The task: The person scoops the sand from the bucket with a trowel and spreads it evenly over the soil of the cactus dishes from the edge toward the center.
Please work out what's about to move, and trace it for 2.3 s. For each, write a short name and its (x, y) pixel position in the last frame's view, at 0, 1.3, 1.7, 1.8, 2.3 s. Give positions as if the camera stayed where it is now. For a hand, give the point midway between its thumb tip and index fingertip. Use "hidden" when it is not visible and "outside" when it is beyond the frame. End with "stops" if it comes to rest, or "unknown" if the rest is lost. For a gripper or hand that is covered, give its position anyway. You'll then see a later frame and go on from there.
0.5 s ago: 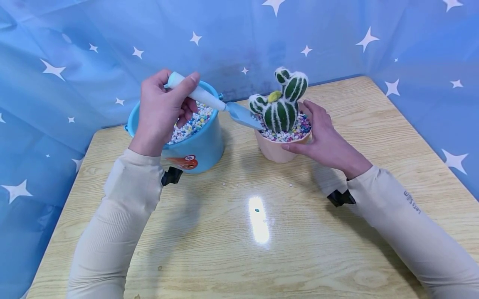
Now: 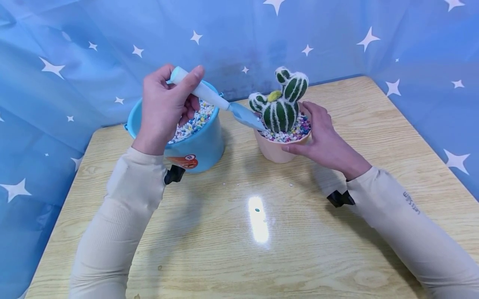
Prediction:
light blue plastic trowel: (221, 102) (152, 94) (102, 98) (104, 103) hidden
left hand: (202, 79) (114, 69) (61, 70) (67, 74) unknown

